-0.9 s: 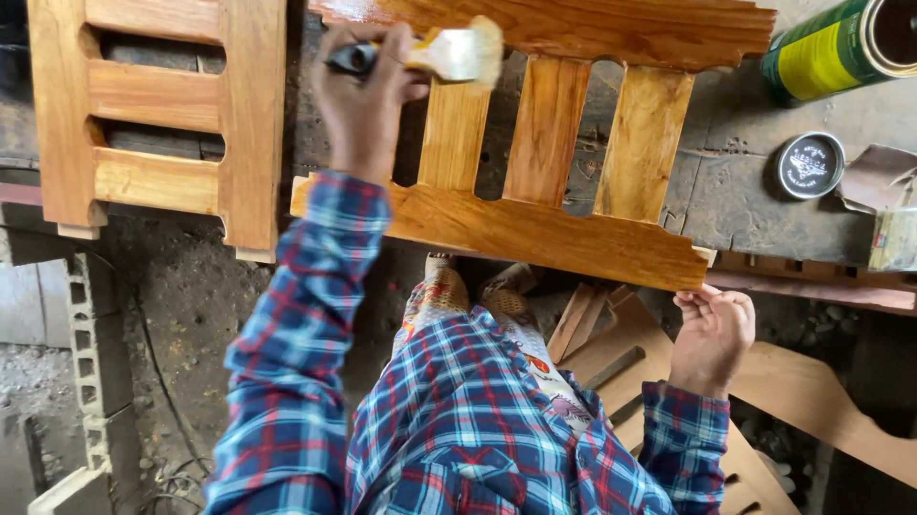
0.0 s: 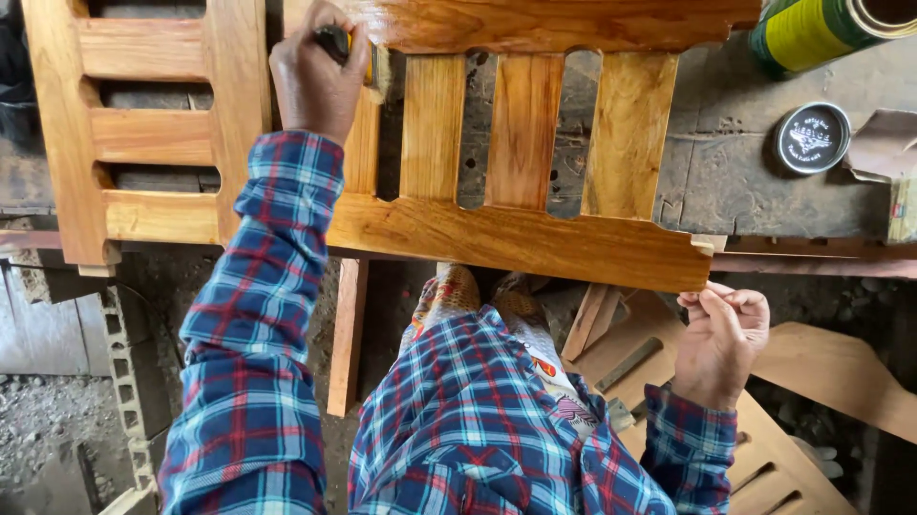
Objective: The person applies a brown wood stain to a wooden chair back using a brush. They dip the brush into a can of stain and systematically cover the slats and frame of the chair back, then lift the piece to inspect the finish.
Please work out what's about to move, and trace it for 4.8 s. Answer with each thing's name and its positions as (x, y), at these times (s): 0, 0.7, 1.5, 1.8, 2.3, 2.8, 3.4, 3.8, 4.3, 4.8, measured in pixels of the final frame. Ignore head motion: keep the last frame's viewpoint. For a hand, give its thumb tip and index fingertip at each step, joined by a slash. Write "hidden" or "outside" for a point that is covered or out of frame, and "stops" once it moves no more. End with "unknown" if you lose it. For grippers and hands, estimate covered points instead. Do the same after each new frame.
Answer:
stained glossy wooden chair back with four slats: (484, 132) (487, 131) (499, 130) (498, 133) (474, 136) (475, 138) (463, 137) (398, 127) (287, 147) (257, 128)
paintbrush with yellow and black handle: (358, 60) (328, 209) (297, 287) (311, 297) (329, 272) (332, 264) (286, 256) (199, 262) (144, 333) (123, 323)
left hand: (358, 26)/(341, 50) (284, 191)/(283, 206) (286, 256)/(279, 270) (290, 257)/(295, 269) (282, 235)/(300, 249) (278, 232)/(301, 240) (235, 193)/(240, 204) (128, 191)/(142, 209) (52, 288)/(74, 291) (17, 283)/(37, 291)
right hand: (705, 291)/(730, 299) (680, 278)/(692, 270) (684, 264)/(671, 265) (684, 260)/(679, 258) (678, 257)/(669, 252) (669, 261)/(661, 248) (672, 276)/(665, 257) (611, 275)/(605, 257) (539, 244)/(531, 229) (527, 220)/(518, 203)

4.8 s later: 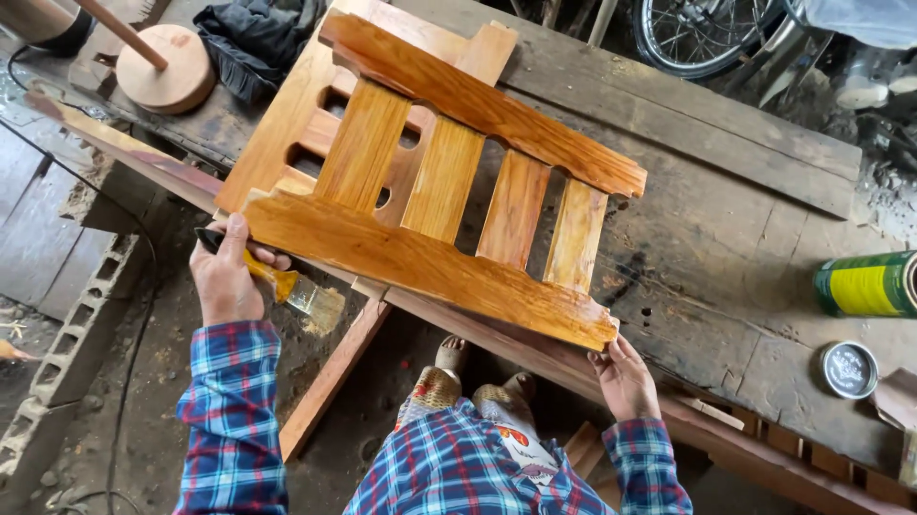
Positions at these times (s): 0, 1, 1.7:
stained glossy wooden chair back with four slats: (466, 189) (409, 120) (374, 170)
paintbrush with yellow and black handle: (281, 283) (201, 206) (225, 314)
left hand: (235, 215)/(240, 227) (153, 115)/(149, 134) (172, 264)/(181, 276)
right hand: (612, 345)/(606, 329) (581, 279)/(574, 269) (573, 253)/(568, 237)

